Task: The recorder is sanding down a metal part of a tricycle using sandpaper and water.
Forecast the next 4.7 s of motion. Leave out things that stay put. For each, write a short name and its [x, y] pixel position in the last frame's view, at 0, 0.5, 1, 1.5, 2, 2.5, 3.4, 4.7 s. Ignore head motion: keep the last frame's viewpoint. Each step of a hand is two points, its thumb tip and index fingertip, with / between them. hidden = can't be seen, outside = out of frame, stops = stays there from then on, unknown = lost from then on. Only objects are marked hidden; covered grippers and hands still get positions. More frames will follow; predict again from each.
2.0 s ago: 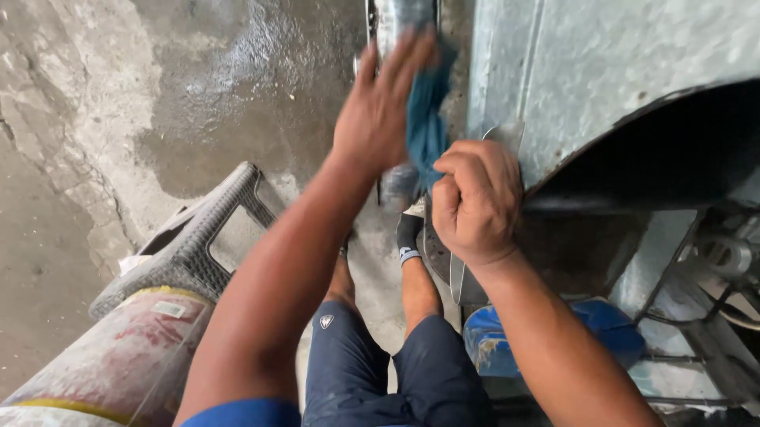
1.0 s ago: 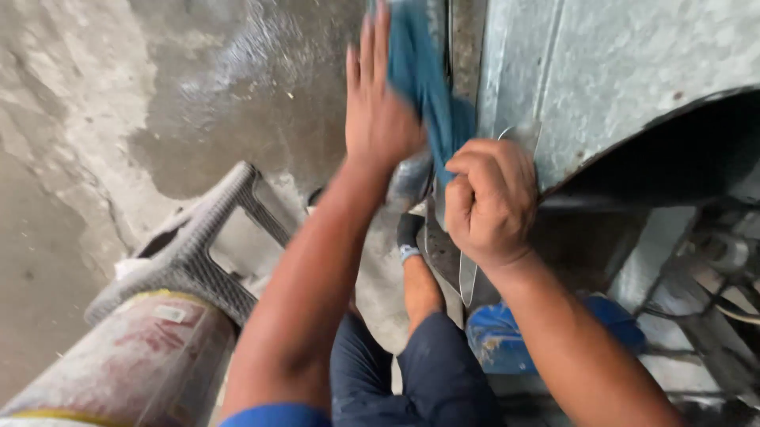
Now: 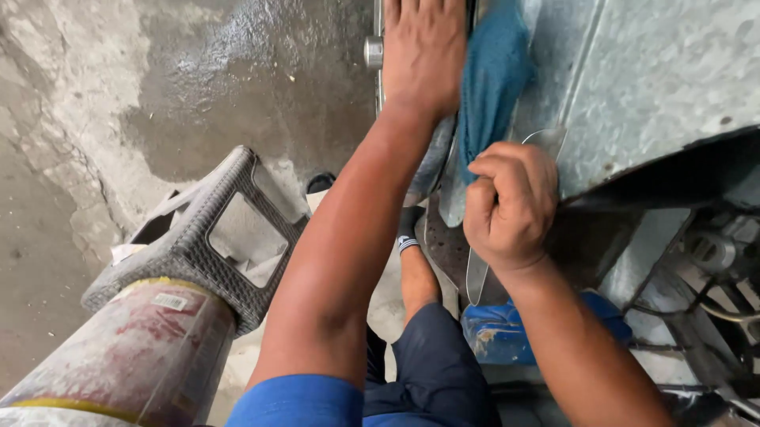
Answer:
teal cloth rag: [493, 83] [490, 93] [418, 82] [423, 156] [428, 222] [471, 190] [478, 181] [477, 188]
dark sandpaper piece: hidden hidden hidden [335, 197] [398, 105] [426, 73] [452, 117] [437, 92]
left hand: [457, 55]/outside [471, 70]/outside [422, 178]/[411, 139] [337, 223]/[326, 188] [392, 155]/[382, 102] [466, 138]/[428, 77] [466, 172]/[448, 105] [458, 163]/[457, 88]
right hand: [487, 177]/[477, 172] [486, 171]/[474, 168] [422, 128]/[426, 89] outside [448, 240]/[429, 217] [476, 223]/[461, 209] [480, 222]/[465, 208] [484, 220]/[469, 205]

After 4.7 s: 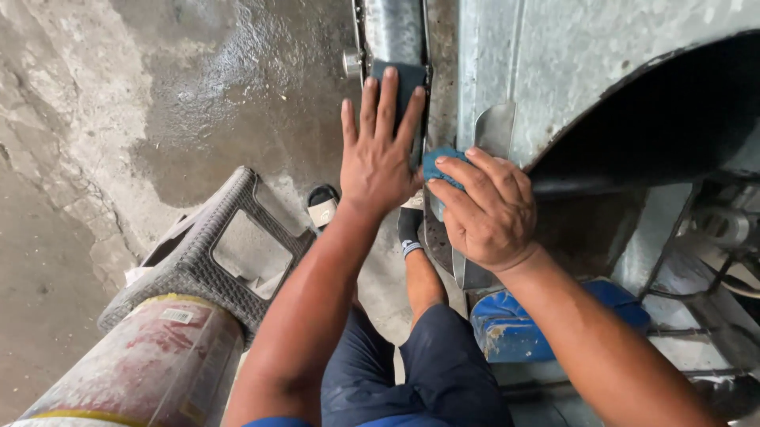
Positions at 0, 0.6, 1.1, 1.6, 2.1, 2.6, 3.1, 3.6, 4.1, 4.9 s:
teal cloth rag: [442, 166] [441, 162] [445, 169] [439, 173] [438, 186] [437, 187] [433, 182] [436, 173] [432, 166] [429, 172]
dark sandpaper piece: [400, 83] [406, 52] [412, 24] [401, 59] [397, 92] [398, 103] [391, 108] [394, 98] [395, 89] [396, 20]
left hand: [431, 150]/[417, 77] [445, 99]/[416, 20] [447, 117]/[422, 36] [438, 132]/[417, 59] [435, 161]/[416, 88] [436, 157]/[411, 90] [437, 157]/[410, 93] [433, 157]/[410, 96] [437, 145]/[412, 82] [414, 84]/[408, 36]

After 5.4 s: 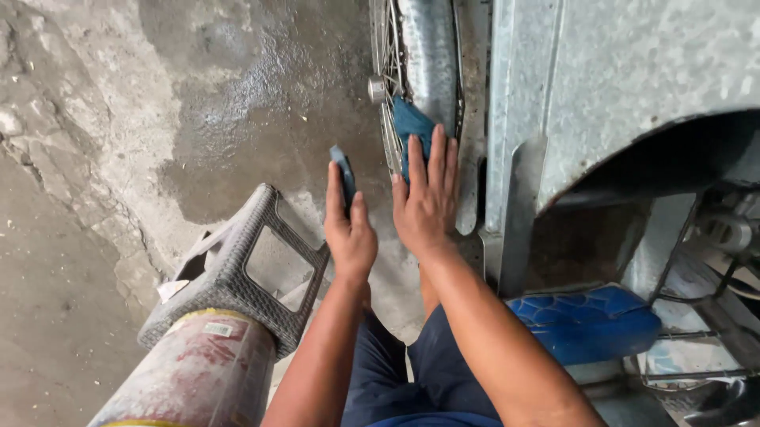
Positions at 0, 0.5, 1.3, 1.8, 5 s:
teal cloth rag: [414, 130] [440, 149] [485, 183] [486, 169] [484, 172]
dark sandpaper piece: [343, 176] [326, 200] [439, 131] hidden hidden
left hand: [360, 196]/[334, 163] [335, 217]/[314, 188] [443, 169]/[438, 127] unknown

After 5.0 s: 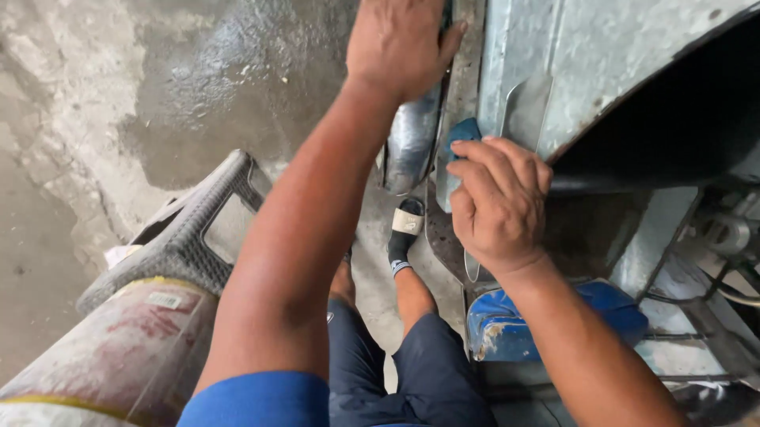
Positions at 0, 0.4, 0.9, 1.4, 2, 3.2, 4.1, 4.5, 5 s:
teal cloth rag: [463, 138] [469, 151] [454, 181] outside outside outside outside outside outside
dark sandpaper piece: hidden [424, 132] [339, 267] [305, 409] outside hidden outside outside outside
right hand: [467, 186]/[454, 174] [468, 193]/[457, 179] [452, 218]/[439, 208] outside outside outside outside outside outside/[129, 421]

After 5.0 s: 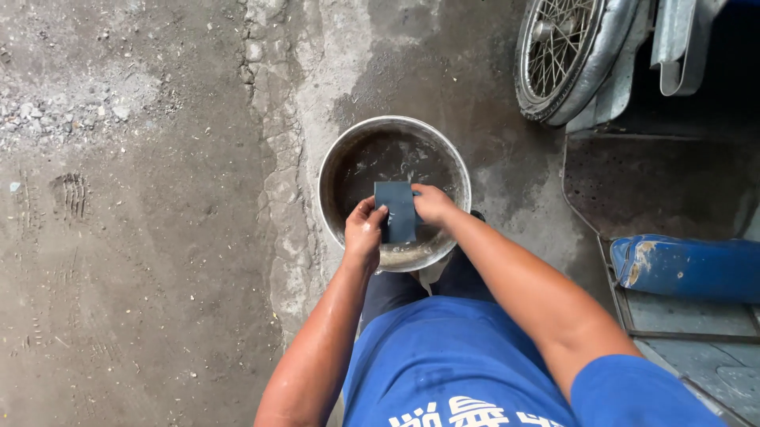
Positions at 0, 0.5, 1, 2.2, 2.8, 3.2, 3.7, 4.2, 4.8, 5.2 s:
teal cloth rag: [415, 177] [423, 185] [401, 224] [410, 189] [429, 176] [444, 165] [594, 85] [614, 0] outside outside
dark sandpaper piece: [395, 211] [380, 203] [382, 199] [413, 230] [395, 209] [423, 155] [546, 116] [536, 149] [568, 84] outside
left hand: [384, 209]/[385, 200] [376, 199]/[370, 196] [383, 210]/[379, 207] [405, 205]/[409, 200] [382, 203]/[382, 194] [416, 169]/[436, 172] [550, 115]/[555, 116] [543, 148]/[537, 147] [576, 85]/[564, 75] [634, 18]/outside
right hand: [412, 202]/[409, 190] [415, 197]/[415, 178] [411, 227]/[400, 215] [404, 191]/[414, 180] [409, 207]/[402, 201] [430, 182]/[436, 161] [607, 68]/[616, 53] [604, 7]/outside outside [687, 8]/[676, 6]

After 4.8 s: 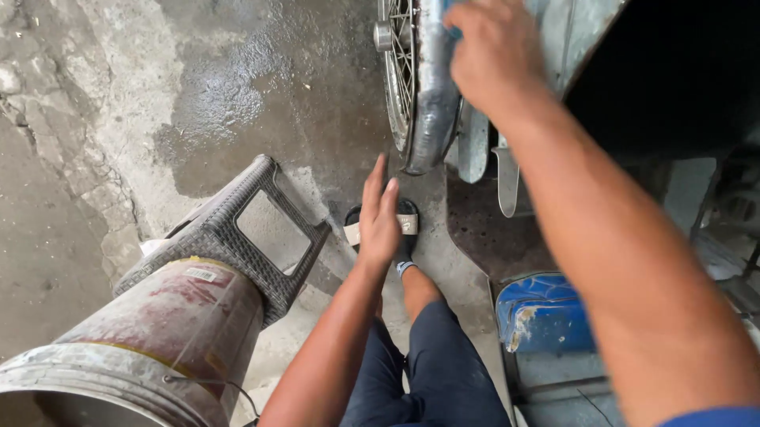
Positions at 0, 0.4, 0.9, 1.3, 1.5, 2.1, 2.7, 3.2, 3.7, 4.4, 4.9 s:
teal cloth rag: [451, 17] [492, 72] [496, 57] [486, 55] [504, 55] [507, 30] [512, 54] [507, 52] [509, 36] [507, 49] [511, 27]
dark sandpaper piece: [385, 178] [472, 29] [453, 7] [447, 26] [459, 24] [469, 12] outside outside outside outside hidden
left hand: [392, 184]/[381, 158] [469, 66]/[454, 12] [459, 45]/outside [419, 33]/outside [427, 21]/outside [514, 5]/outside [485, 75]/[487, 1] [490, 72]/outside [485, 41]/outside [475, 59]/outside [497, 43]/outside
right hand: [468, 47]/[452, 33] [516, 96]/[499, 91] [518, 92]/[501, 81] [518, 89]/[500, 78] [522, 87]/[503, 75] [526, 85]/[507, 69] stops

